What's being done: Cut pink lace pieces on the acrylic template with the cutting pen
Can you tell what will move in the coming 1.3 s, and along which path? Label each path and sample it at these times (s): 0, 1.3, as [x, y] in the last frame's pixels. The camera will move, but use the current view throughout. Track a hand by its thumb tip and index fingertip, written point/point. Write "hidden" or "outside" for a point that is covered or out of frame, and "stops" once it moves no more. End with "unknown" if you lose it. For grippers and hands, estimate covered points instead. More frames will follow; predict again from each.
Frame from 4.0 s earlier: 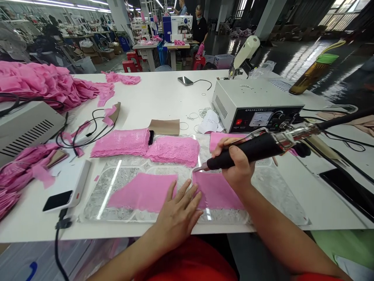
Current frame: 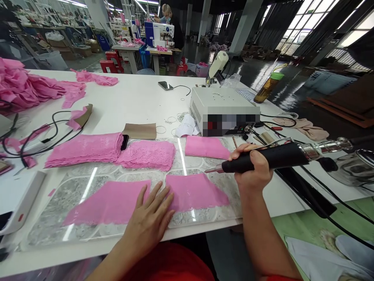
black-handled ultrasonic cutting pen: [272, 158] [286, 166]
right hand: [250, 152]/[245, 153] [264, 162]/[257, 161]

